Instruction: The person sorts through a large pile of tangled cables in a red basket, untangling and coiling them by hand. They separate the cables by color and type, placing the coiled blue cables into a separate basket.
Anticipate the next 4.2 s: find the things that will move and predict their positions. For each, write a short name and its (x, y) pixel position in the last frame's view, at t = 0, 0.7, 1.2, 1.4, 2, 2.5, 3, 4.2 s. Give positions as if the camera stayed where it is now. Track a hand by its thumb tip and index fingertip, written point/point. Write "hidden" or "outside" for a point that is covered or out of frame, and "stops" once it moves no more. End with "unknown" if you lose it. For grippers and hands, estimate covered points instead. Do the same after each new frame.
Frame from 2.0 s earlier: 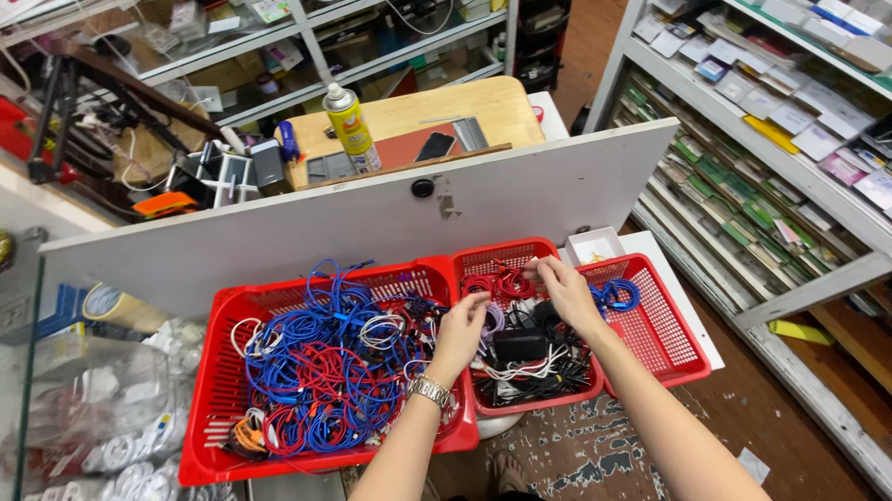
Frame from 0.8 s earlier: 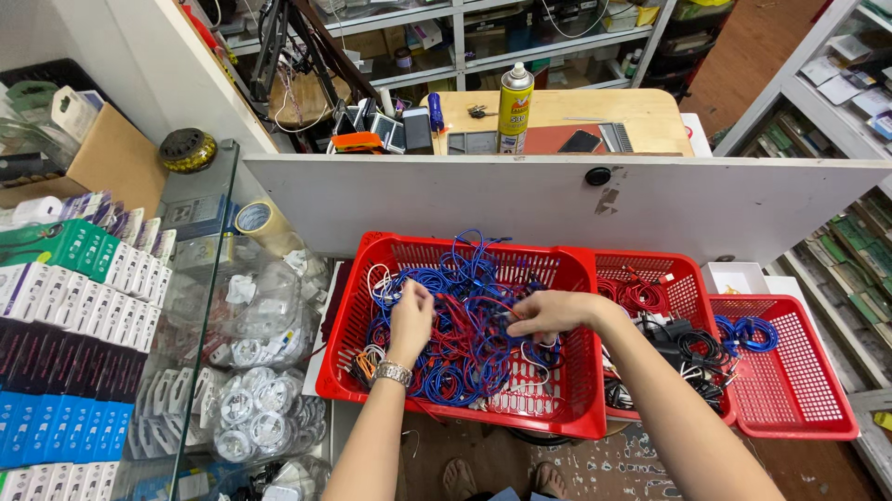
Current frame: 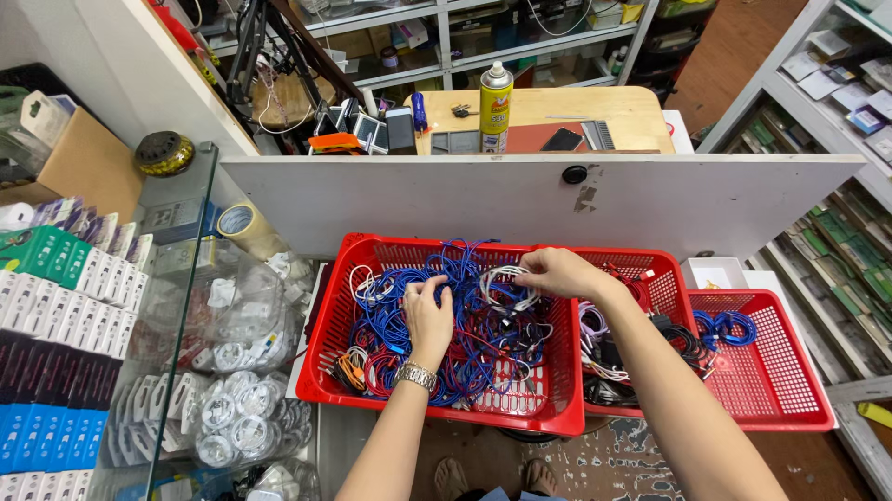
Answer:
coiled white cable: (509, 288) (533, 284) (525, 351) stops
red charging cable: (467, 331) (469, 335) (441, 274) (448, 257) (467, 264) (465, 288) (496, 285) (463, 273)
left hand: (447, 288)/(442, 281) (469, 340)/(467, 322) (449, 243)/(450, 243) (435, 222)/(445, 223) (423, 286)/(430, 310) (456, 267)/(466, 272) (409, 294)/(397, 321) (347, 268)/(358, 270)
right hand: (517, 279)/(524, 280) (550, 263)/(550, 255) (497, 276)/(486, 253) (443, 319)/(437, 300) (511, 260)/(491, 267) (482, 289)/(493, 285) (571, 248)/(565, 257) (572, 281)/(568, 298)

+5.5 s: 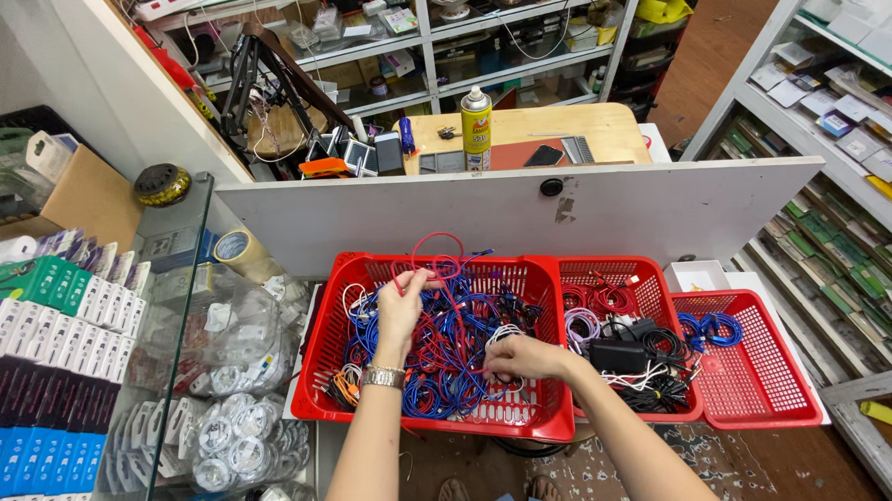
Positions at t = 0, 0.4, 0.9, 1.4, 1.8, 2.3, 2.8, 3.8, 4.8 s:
red charging cable: (440, 271) (465, 301) (483, 295) (479, 293) (473, 242) (465, 269) (417, 270) (347, 250) (363, 257)
left hand: (426, 273)/(436, 278) (394, 283)/(404, 292) (409, 281)/(417, 290) (448, 300)/(454, 310) (440, 270)/(453, 286) (442, 279)/(448, 303) (442, 278)/(433, 282) (316, 232)/(334, 230) (316, 239)/(324, 239)
right hand: (488, 357)/(488, 367) (625, 276)/(628, 284) (583, 268)/(581, 262) (514, 281)/(511, 278) (538, 231)/(532, 237) (508, 252)/(502, 256) (482, 316)/(476, 325) (487, 328)/(474, 338) (470, 323)/(472, 350)

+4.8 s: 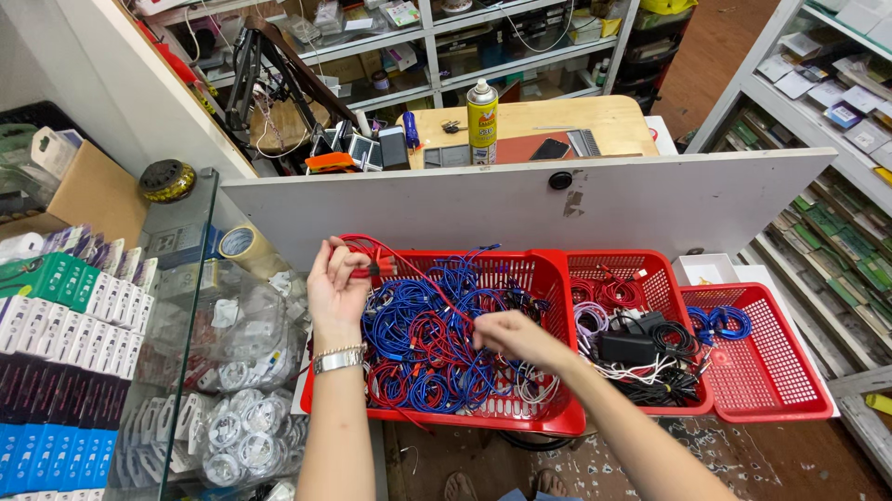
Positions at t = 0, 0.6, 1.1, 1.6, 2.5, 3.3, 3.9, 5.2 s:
red charging cable: (369, 256) (458, 305) (472, 302) (490, 299) (534, 307) (618, 255) (587, 271) (574, 286)
blue charging cable: hidden hidden hidden hidden hidden (458, 268) (458, 268) (432, 266)
left hand: (322, 239)/(330, 239) (437, 287)/(445, 314) (467, 287)/(471, 312) (470, 294)/(479, 292) (511, 305)/(509, 297) (596, 264)/(591, 251) (588, 317)/(578, 317) (427, 242)/(441, 252)
right hand: (477, 322)/(479, 349) (536, 250)/(529, 253) (489, 294)/(488, 295) (518, 294)/(508, 286) (524, 313)/(518, 313) (608, 269)/(603, 252) (590, 280)/(588, 267) (440, 291)/(440, 299)

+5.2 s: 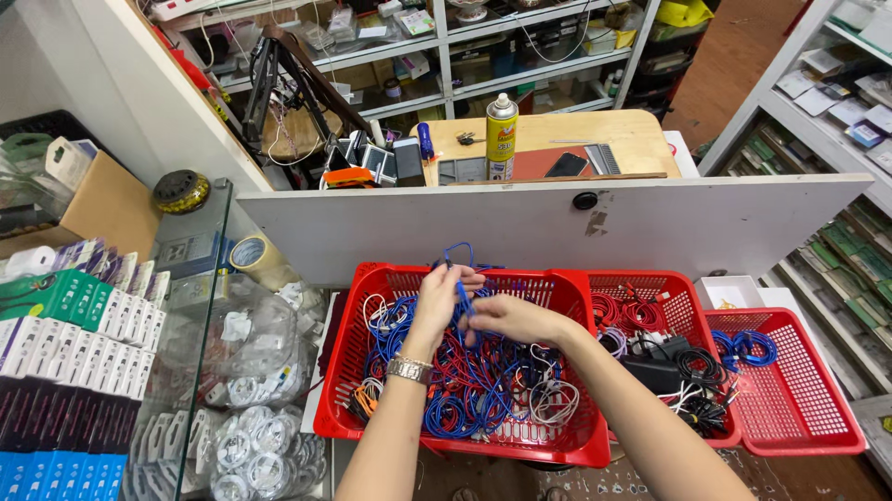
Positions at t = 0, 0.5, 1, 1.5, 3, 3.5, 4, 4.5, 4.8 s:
blue charging cable: (461, 288) (449, 267) (471, 265) (450, 260) (437, 242) (444, 255) (491, 285) (502, 295) (494, 315)
left hand: (457, 264)/(472, 274) (401, 272)/(420, 277) (481, 299)/(470, 310) (447, 291)/(454, 292) (446, 256)/(461, 263) (432, 275)/(444, 275) (484, 298)/(489, 297) (486, 307)/(489, 308) (472, 303)/(482, 316)
right hand: (471, 316)/(469, 323) (492, 280)/(495, 277) (469, 241)/(454, 243) (489, 257)/(473, 245) (460, 318)/(457, 304) (535, 245)/(517, 260) (591, 265)/(595, 271) (522, 329)/(518, 307) (525, 314)/(529, 316)

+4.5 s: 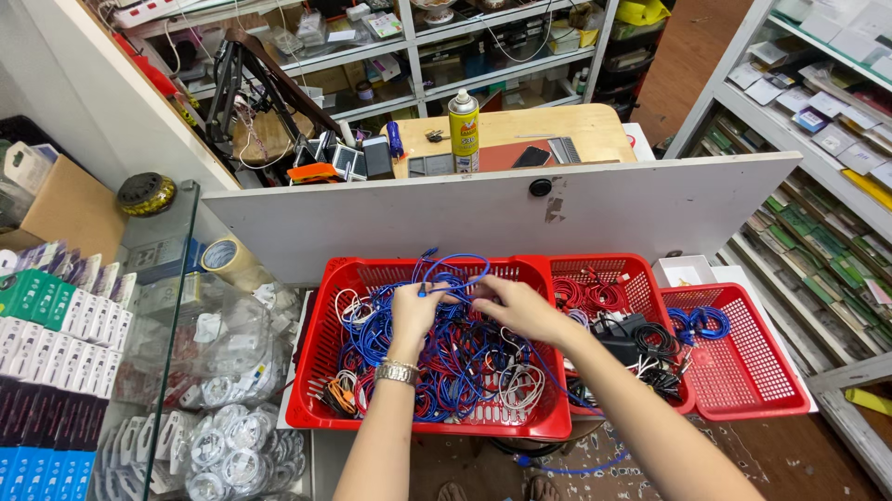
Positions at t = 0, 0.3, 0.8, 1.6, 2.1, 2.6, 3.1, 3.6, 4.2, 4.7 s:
blue charging cable: (457, 276) (451, 295) (450, 286) (472, 269) (468, 277) (449, 273) (480, 275) (482, 274) (477, 274) (449, 257)
left hand: (443, 288)/(446, 290) (428, 285)/(439, 297) (440, 281)/(448, 288) (424, 258)/(434, 275) (459, 269)/(471, 287) (444, 248)/(462, 256) (472, 262)/(489, 279) (474, 266)/(480, 285) (475, 263)/(478, 280) (452, 241)/(461, 246)
right hand: (476, 306)/(473, 286) (479, 292)/(484, 294) (471, 318)/(469, 334) (529, 281)/(514, 299) (483, 283)/(476, 282) (440, 340)/(430, 356) (517, 238)/(513, 247) (503, 263)/(498, 275) (498, 280)/(495, 296) (470, 302)/(461, 319)

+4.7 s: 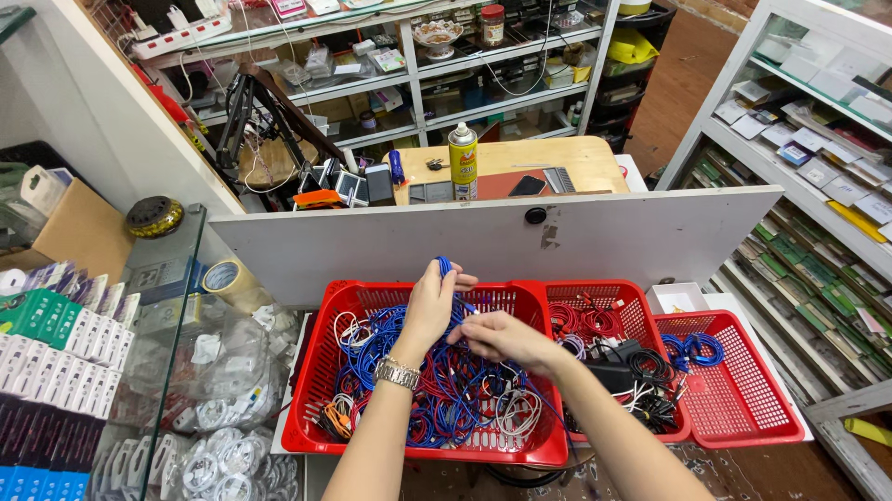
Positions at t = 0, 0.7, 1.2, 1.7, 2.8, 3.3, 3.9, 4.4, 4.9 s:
blue charging cable: (447, 281) (440, 298) (456, 313) (465, 316) (610, 321) (701, 348) (688, 330) (700, 342) (700, 342)
left hand: (451, 267)/(459, 271) (457, 293)/(451, 299) (442, 287)/(456, 290) (467, 309)/(472, 320) (619, 308)/(611, 299) (688, 371)/(698, 351) (686, 319)/(690, 317) (494, 300)/(502, 299) (376, 354)/(383, 353)
right hand: (467, 326)/(459, 343) (462, 342)/(457, 345) (464, 340)/(457, 346) (474, 314)/(465, 294) (625, 318)/(618, 309) (715, 352)/(719, 349) (700, 309)/(704, 300) (522, 309)/(522, 302) (426, 394)/(437, 368)

